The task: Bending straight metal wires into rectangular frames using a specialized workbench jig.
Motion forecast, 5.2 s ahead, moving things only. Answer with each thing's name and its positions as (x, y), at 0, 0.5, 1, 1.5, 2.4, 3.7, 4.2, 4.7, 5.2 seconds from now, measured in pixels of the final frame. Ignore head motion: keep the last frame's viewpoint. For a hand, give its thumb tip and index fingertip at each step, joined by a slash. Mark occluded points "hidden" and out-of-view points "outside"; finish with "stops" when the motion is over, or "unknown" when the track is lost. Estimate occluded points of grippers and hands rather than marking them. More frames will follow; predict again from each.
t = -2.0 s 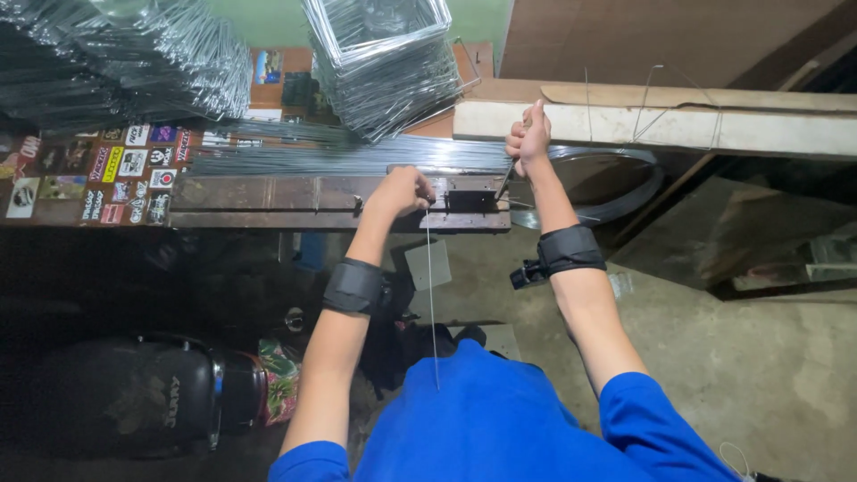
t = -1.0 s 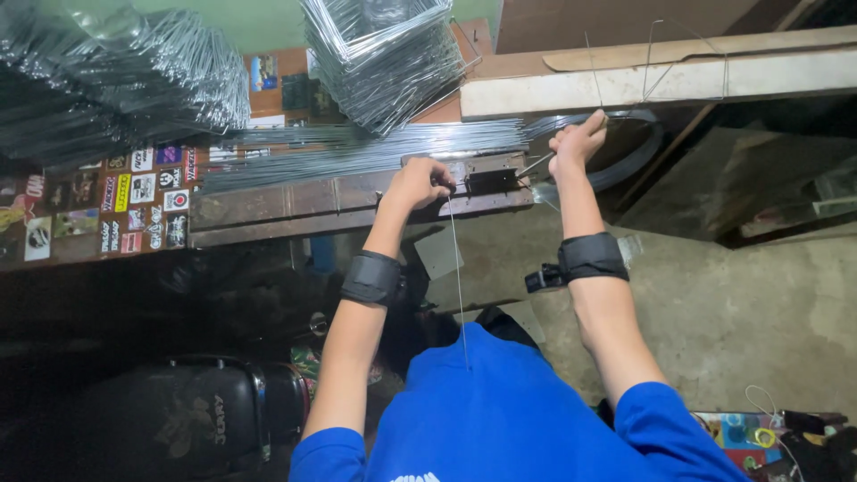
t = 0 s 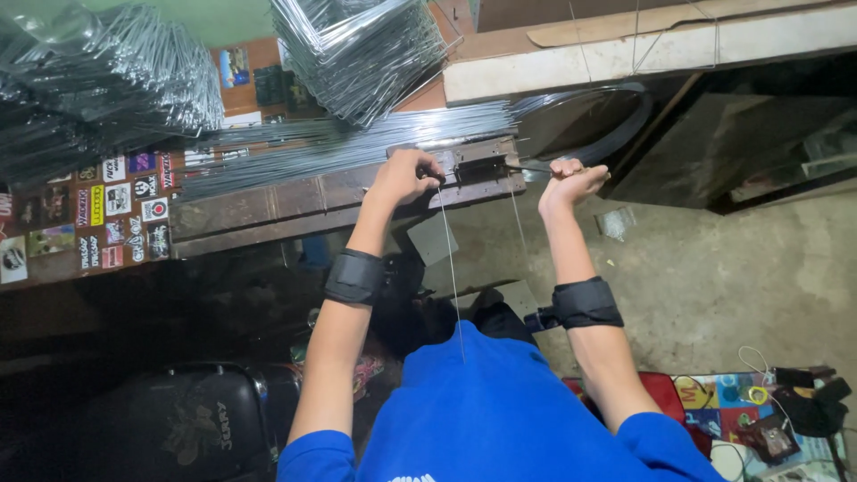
metal wire: (447, 238) (446, 238) (447, 234) (446, 229) (413, 231) (416, 238) (424, 244) (423, 247) (423, 254)
wooden-handled bending tool: (556, 170) (559, 181) (563, 173) (546, 223) (524, 173) (525, 163) (528, 159) (518, 169) (547, 151)
left hand: (438, 186)/(440, 172) (438, 187)/(439, 175) (439, 185)/(440, 172) (438, 182)/(439, 170) (415, 176)/(417, 165) (421, 182)/(399, 183) (415, 188)/(404, 181) (410, 193)/(411, 180) (410, 194)/(416, 183)
right hand: (610, 164)/(581, 167) (609, 181)/(588, 180) (619, 166)/(581, 170) (519, 214)/(521, 211) (521, 168)/(510, 153) (516, 162)/(510, 152) (515, 160)/(513, 153) (531, 179)/(505, 142) (541, 165)/(530, 142)

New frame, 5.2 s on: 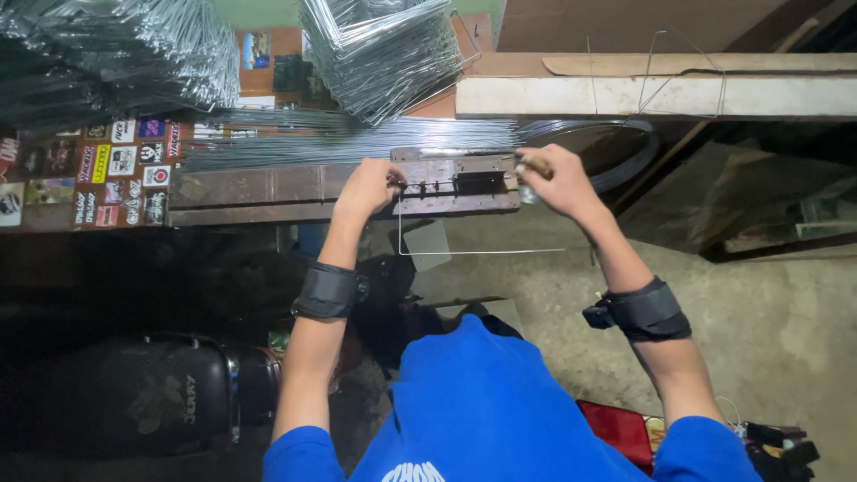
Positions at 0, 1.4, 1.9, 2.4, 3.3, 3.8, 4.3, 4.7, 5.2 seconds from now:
wooden-handled bending tool: (533, 165) (527, 129) (516, 122) (514, 127) (547, 146) (538, 148) (551, 169) (563, 197) (560, 211)
right hand: (526, 178)/(517, 153) (529, 75)/(526, 94) (519, 67)/(515, 85) (513, 71)/(510, 91) (582, 109)/(571, 120) (567, 105)/(558, 115) (586, 142)/(574, 154) (594, 188)/(580, 190) (583, 207)/(573, 209)

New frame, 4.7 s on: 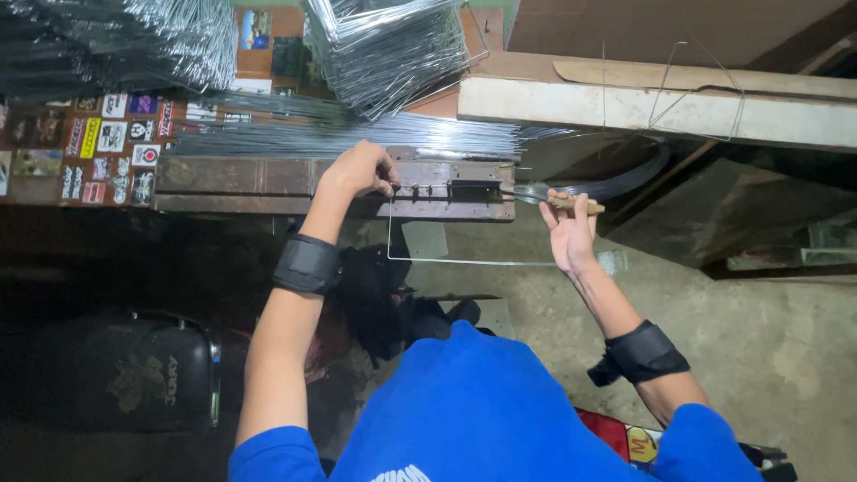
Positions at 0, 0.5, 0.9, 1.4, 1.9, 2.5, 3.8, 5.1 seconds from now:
metal wire: (390, 257) (389, 254) (390, 255) (396, 260) (397, 262) (461, 172) (404, 231) (398, 234)
wooden-handled bending tool: (556, 202) (552, 217) (551, 215) (624, 198) (544, 271) (615, 228) (555, 204) (551, 152)
left hand: (390, 195)/(395, 178) (392, 193)/(396, 173) (391, 195)/(395, 176) (396, 199)/(400, 184) (394, 200)/(396, 185) (369, 160)/(391, 161) (396, 200)/(396, 180) (394, 191)/(393, 181)
right hand: (588, 196)/(574, 197) (576, 214)/(565, 215) (577, 211)/(568, 212) (645, 178)/(627, 176) (555, 281)/(526, 267) (586, 214)/(585, 191) (549, 198)/(539, 181) (536, 124)/(527, 126)

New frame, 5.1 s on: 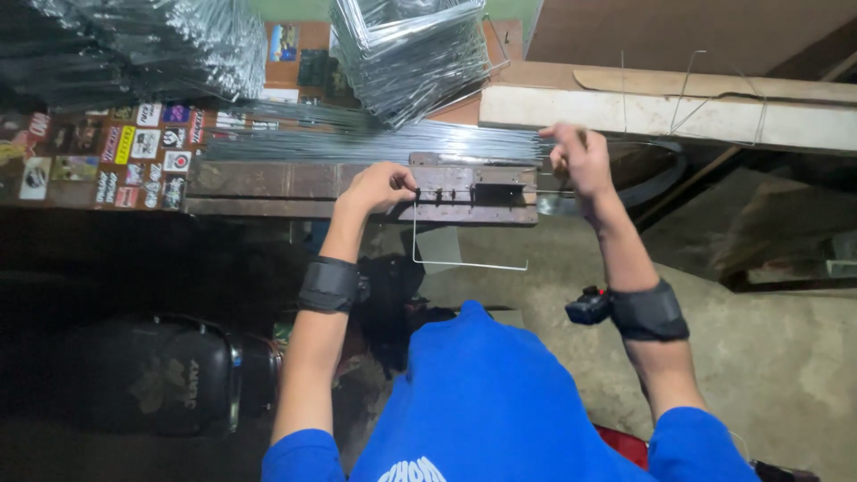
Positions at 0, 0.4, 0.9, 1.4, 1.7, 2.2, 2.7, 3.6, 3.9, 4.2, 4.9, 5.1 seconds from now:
metal wire: (415, 238) (400, 236) stops
wooden-handled bending tool: (568, 158) (522, 134) (506, 135) (512, 134) (519, 138) (537, 152) (561, 185) (565, 200) (562, 210) (559, 221) (577, 244) (535, 262)
left hand: (412, 197)/(411, 187) (398, 194)/(399, 182) (391, 193)/(402, 182) (398, 195)/(405, 182) (400, 201)/(405, 188) stops
right hand: (553, 131)/(543, 134) (532, 74)/(514, 103) (503, 84)/(501, 108) (513, 98)/(506, 106) (523, 101)/(516, 109) (556, 110)/(550, 121) (589, 167)/(590, 167) (595, 189)/(598, 190) (592, 206)/(593, 208) (587, 225)/(589, 228) (615, 217)/(602, 212) (512, 246)/(518, 241)

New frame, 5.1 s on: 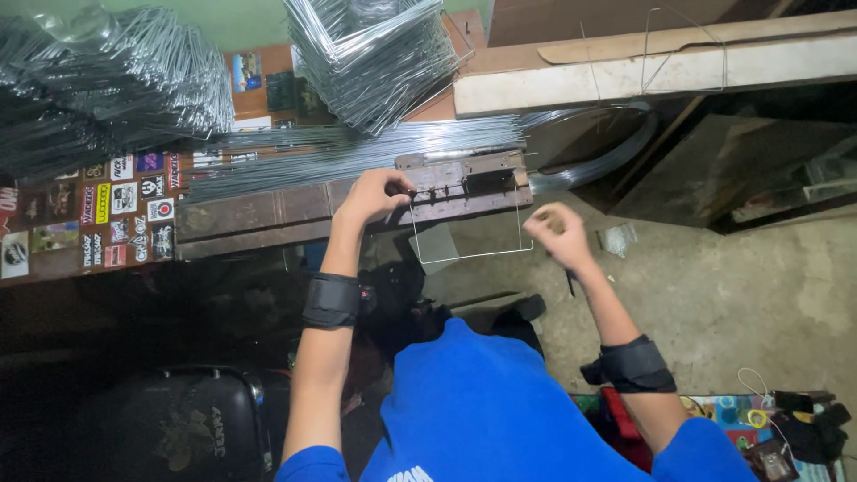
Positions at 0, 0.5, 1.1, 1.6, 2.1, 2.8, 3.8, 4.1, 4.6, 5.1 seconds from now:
metal wire: (416, 238) (493, 208) (492, 180) (504, 181) (529, 283) (525, 286) (518, 281) stops
wooden-handled bending tool: (557, 234) (567, 234) (538, 186) (546, 182) (578, 168) (561, 113) (535, 115) (539, 122) (565, 157) (566, 140)
left hand: (408, 202)/(411, 189) (445, 212)/(434, 180) (464, 209)/(460, 178) (471, 200)/(464, 185) (466, 200)/(466, 187) (459, 195)/(462, 183) (449, 191)/(453, 188) (449, 196)/(454, 187) stops
right hand: (531, 223)/(536, 217) (547, 217)/(545, 215) (537, 186)/(522, 175) (542, 185)/(533, 175) (555, 160)/(557, 156) (552, 77)/(551, 88) (535, 78)/(539, 70) (542, 93)/(554, 74) (573, 141)/(587, 141) (569, 118)/(597, 105)

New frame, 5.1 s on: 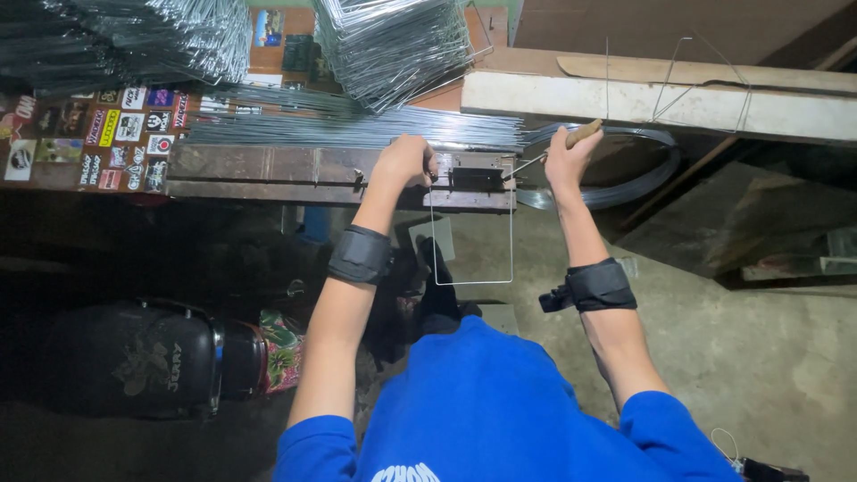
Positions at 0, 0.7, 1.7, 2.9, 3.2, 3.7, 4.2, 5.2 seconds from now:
metal wire: (474, 283) (477, 279) (479, 282) (471, 282) (506, 267) (517, 261) (512, 271) (454, 212)
wooden-handled bending tool: (556, 149) (562, 174) (555, 212) (529, 244) (551, 244) (572, 223) (560, 217) (507, 162)
left hand: (425, 184)/(431, 172) (426, 183)/(432, 170) (428, 186)/(434, 174) (444, 182)/(438, 174) (448, 180)/(438, 177) (470, 157)/(461, 174) (479, 162)/(480, 161) (398, 113)/(408, 116)
right hand: (561, 126)/(594, 118) (574, 160)/(602, 164) (564, 193)/(584, 217) (504, 249)/(504, 237) (527, 238)/(524, 227) (547, 210)/(548, 202) (536, 210)/(534, 202) (483, 159)/(483, 146)

